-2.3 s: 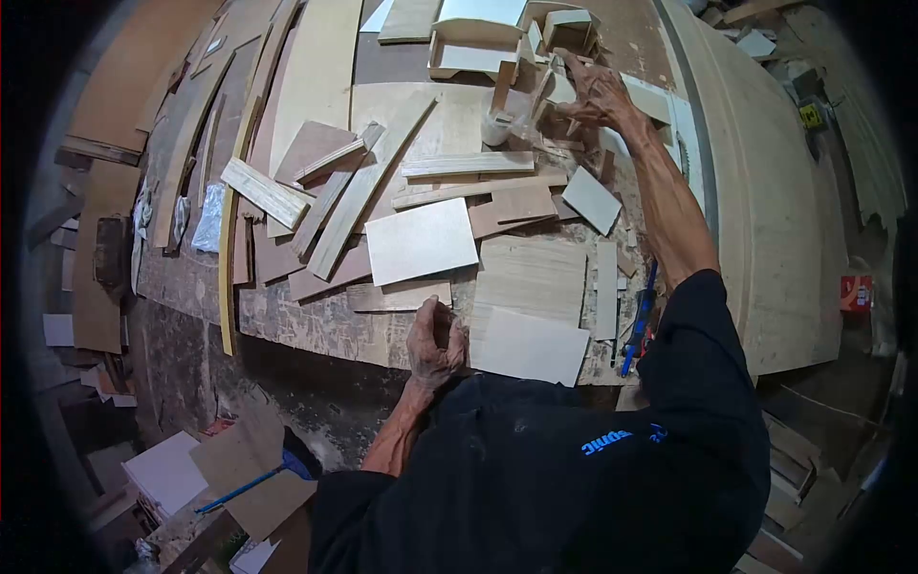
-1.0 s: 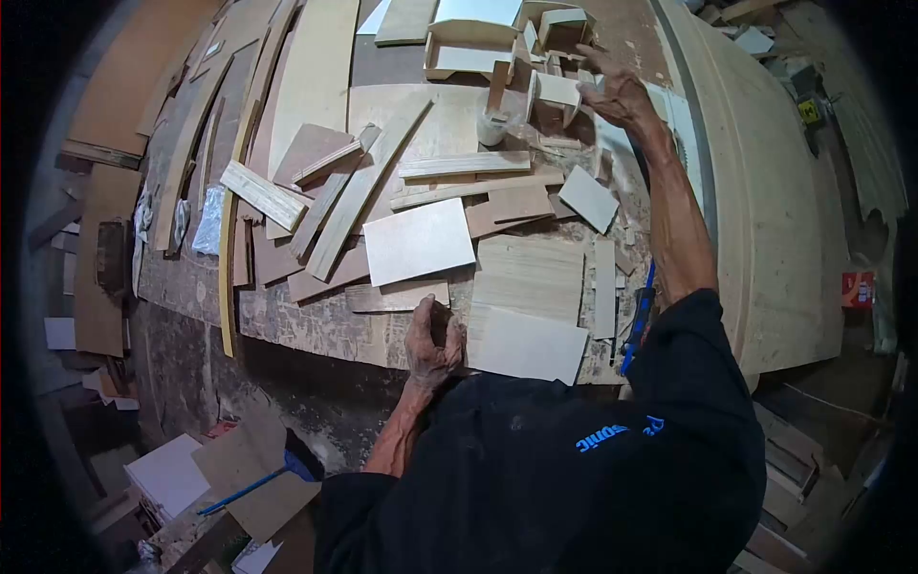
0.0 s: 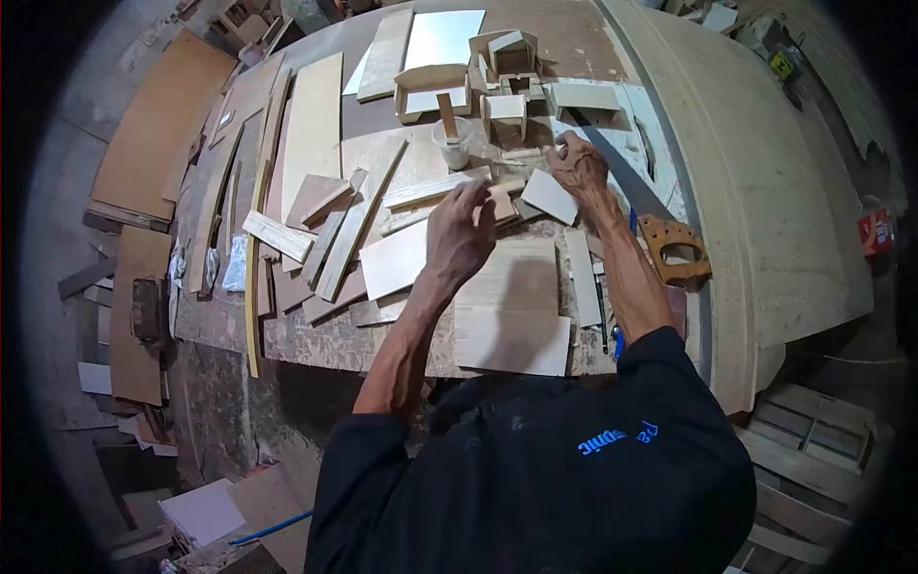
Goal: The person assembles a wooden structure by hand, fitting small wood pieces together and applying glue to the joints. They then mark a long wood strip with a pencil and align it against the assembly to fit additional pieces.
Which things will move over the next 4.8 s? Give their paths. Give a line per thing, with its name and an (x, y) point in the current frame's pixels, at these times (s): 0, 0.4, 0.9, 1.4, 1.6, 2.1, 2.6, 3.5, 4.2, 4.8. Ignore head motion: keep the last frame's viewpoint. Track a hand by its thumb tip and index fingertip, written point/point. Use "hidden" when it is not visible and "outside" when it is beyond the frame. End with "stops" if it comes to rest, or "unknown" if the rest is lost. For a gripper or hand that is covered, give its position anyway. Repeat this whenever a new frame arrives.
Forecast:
tiny wood block: (558, 148) (531, 130) (528, 127) hidden hidden hidden hidden hidden (566, 166) (566, 166)
left hand: (488, 205)/(486, 180) (519, 143)/(512, 120) (505, 122)/(506, 89) (505, 110)/(502, 106) (504, 110)/(501, 106) (502, 110)/(503, 105) (506, 115)/(501, 107) (508, 103)/(513, 82) (462, 225)/(458, 203) (460, 298)/(462, 284)
right hand: (548, 151)/(561, 145) (521, 135)/(537, 123) (514, 131)/(530, 124) (517, 141)/(531, 130) (520, 139)/(534, 138) (517, 137)/(531, 139) (518, 136)/(524, 130) (524, 138)/(533, 121) (590, 181)/(590, 187) (585, 221)/(586, 229)

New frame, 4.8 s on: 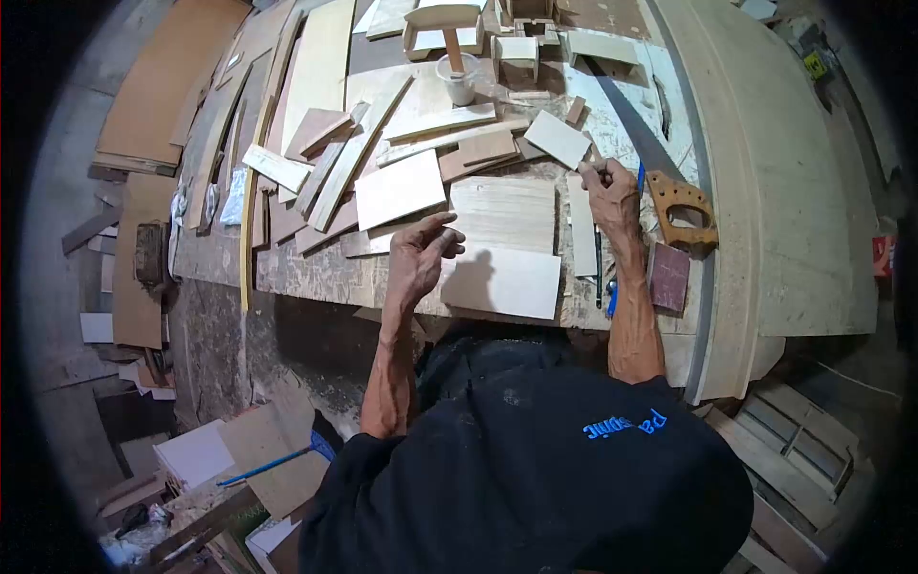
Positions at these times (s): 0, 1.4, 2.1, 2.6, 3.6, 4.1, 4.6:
small white plywood panel: (556, 139) (465, 178) (437, 162) stops
long pale wood plank: (359, 149) (359, 149) (359, 149) (359, 149) (352, 151) (361, 126) (340, 186)
greyish wood slat: (328, 158) (328, 158) (328, 158) (327, 169) (312, 149) (296, 177) (296, 177)
left hand: (449, 231)/(453, 216) (387, 224)/(365, 205) (344, 212)/(351, 206) (313, 213)/(314, 204) (296, 180)/(281, 174) (333, 189)/(326, 181) (308, 259)/(306, 249)
right hand: (588, 164)/(589, 174) (480, 174)/(482, 181) (407, 187)/(424, 149) (410, 175)/(425, 174) (411, 201)/(426, 194) (416, 207)/(430, 192) (411, 217)/(427, 202)

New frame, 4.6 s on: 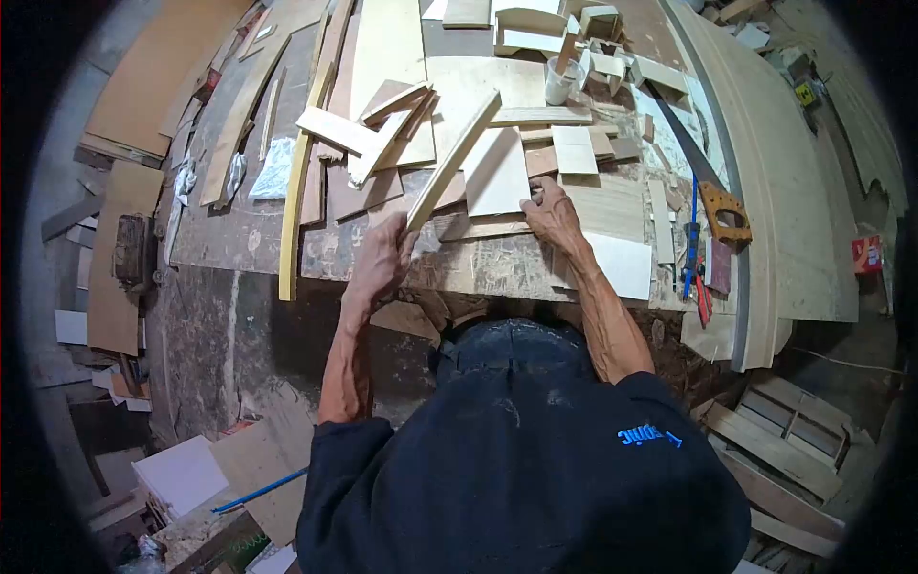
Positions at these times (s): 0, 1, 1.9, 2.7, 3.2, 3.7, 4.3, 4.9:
large white rectangular plywood panel: (496, 172) (505, 184) (565, 234) (531, 200) (543, 184) (544, 165) (628, 139) (665, 164)
long pale wood plank: (452, 158) (456, 187) (503, 213) (460, 162) (460, 163) (443, 180) (470, 181) (476, 180)
left hand: (415, 231)/(410, 221) (390, 251)/(395, 229) (423, 265)/(431, 244) (429, 226)/(414, 197) (412, 210)/(410, 176) (414, 210)/(419, 177) (422, 213)/(432, 178) (416, 211)/(429, 175)
right hand: (526, 199)/(534, 188) (538, 201)/(539, 183) (608, 242)/(599, 224) (574, 225)/(570, 210) (586, 221)/(584, 203) (588, 208)/(585, 192) (654, 199)/(655, 179) (683, 219)/(687, 203)

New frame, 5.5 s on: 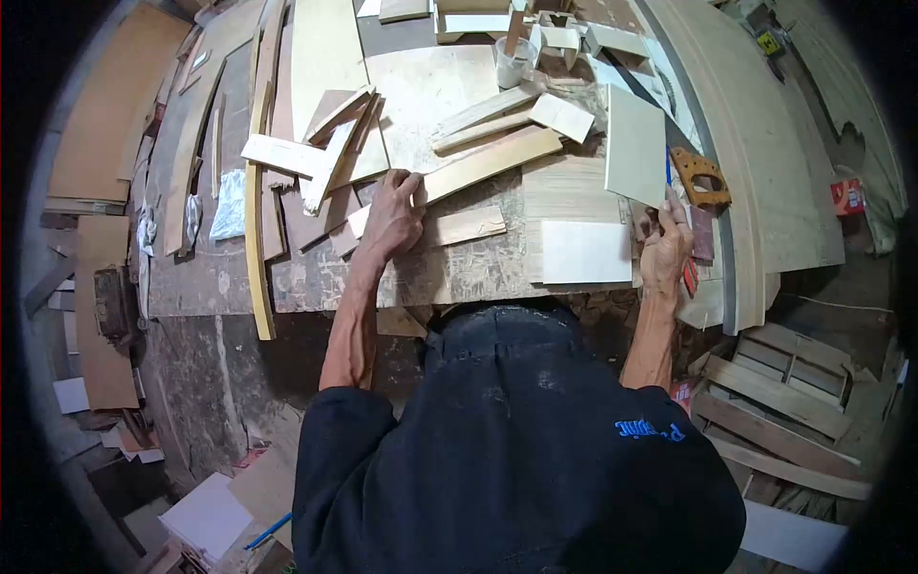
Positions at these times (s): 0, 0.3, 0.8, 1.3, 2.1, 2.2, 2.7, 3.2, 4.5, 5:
large white rectangular plywood panel: (635, 146) (565, 143) (400, 101) (407, 108) stops
small white plywood panel: (562, 118) (562, 118) (562, 118) (562, 114) (601, 103) (599, 105) (607, 118) stops
long pale wood plank: (459, 172) (460, 174) (459, 176) (441, 139) (430, 144) stops
long brown plywood strip: (436, 192) (436, 192) (436, 192) (436, 192) (474, 166) (475, 168) (481, 194) (484, 192) (473, 195) (473, 195)
small brown plywood piece: (564, 122) (564, 122) (564, 122) (564, 122) (564, 122) (570, 127) (599, 144) (595, 160) (560, 244) (550, 237)
short pale wood batten: (488, 109) (480, 113) (508, 99) (530, 89) stops
left hand: (416, 209)/(420, 181) (420, 209)/(426, 178) (420, 214)/(417, 167) (397, 176)/(386, 143) (462, 190)/(455, 155) (463, 193)/(458, 153) (467, 213)/(466, 169) (507, 205)/(491, 166) (545, 287)/(543, 237) (540, 287)/(544, 239)
right hand: (663, 202)/(664, 184) (608, 188)/(605, 169) (435, 121)/(429, 117) (574, 130)/(587, 105) (598, 119)/(616, 116) (583, 124)/(608, 117) (620, 138)/(614, 140) (613, 164)/(613, 149) (565, 260)/(576, 260) (553, 252)/(564, 247)

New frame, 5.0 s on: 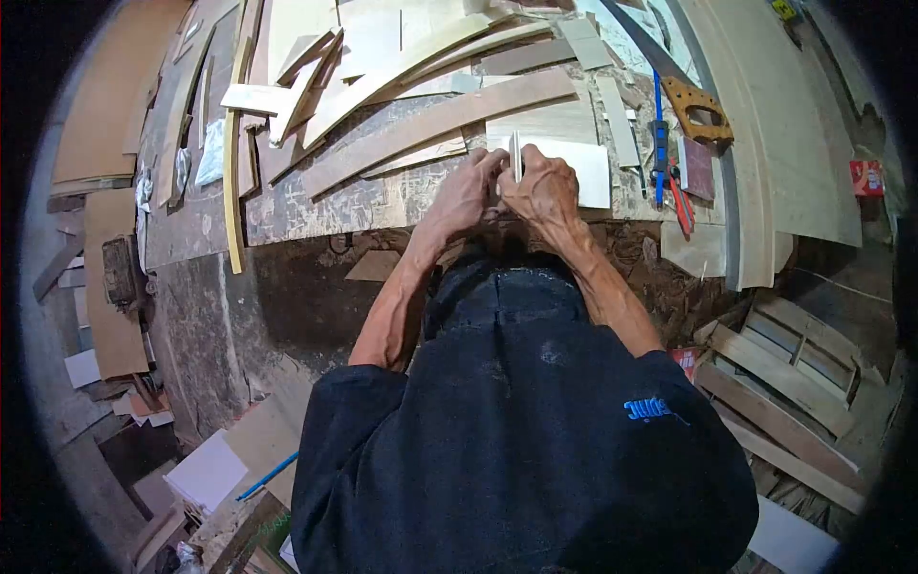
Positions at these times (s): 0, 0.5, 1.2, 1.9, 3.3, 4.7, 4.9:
small brown plywood piece: (515, 158) (514, 157) (521, 155) (513, 154) (510, 156) (551, 89) (548, 84)
left hand: (500, 208)/(503, 157) (499, 195)/(504, 144) (497, 205)/(501, 145) (502, 204)/(502, 146) (504, 200)/(500, 147) (546, 113)/(529, 85) (545, 109)/(528, 82)
right hand: (509, 166)/(525, 164) (510, 169)/(518, 167) (515, 165)/(527, 168) (507, 169)/(522, 175) (508, 171)/(529, 179) (557, 92)/(579, 94) (561, 85)/(569, 92)

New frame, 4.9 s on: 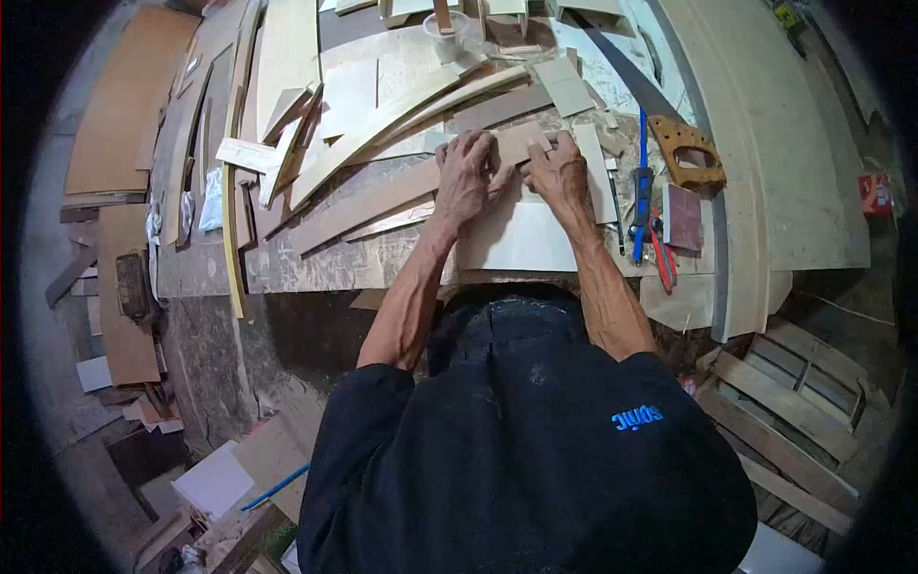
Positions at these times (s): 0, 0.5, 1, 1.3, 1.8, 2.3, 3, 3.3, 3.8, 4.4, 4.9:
long brown plywood strip: (416, 181) (415, 184) (417, 183) (416, 181) (407, 190) (413, 196) (417, 196) (423, 201) (426, 200) (426, 184) (436, 177)
small brown plywood piece: (518, 142) (517, 140) (518, 140) (517, 142) (520, 152) (526, 164) (532, 161) (533, 172) (530, 174) (534, 189) (535, 191)
left hand: (512, 172)/(495, 143) (507, 166)/(494, 135) (508, 167)/(495, 133) (506, 169)/(494, 132) (504, 171)/(487, 137) (495, 179)/(479, 174) (508, 169)/(494, 176) (513, 174)/(495, 184) (507, 174)/(491, 182) (514, 187)/(501, 188) (503, 208)/(497, 195)
right hand: (530, 144)/(540, 148) (540, 141)/(547, 148) (545, 142)/(550, 140) (541, 144)/(550, 148) (545, 159)/(553, 146) (552, 173)/(558, 162) (554, 168)/(559, 140) (545, 191)/(535, 148) (550, 189)/(539, 149) (540, 191)/(544, 185) (540, 189)/(543, 192)

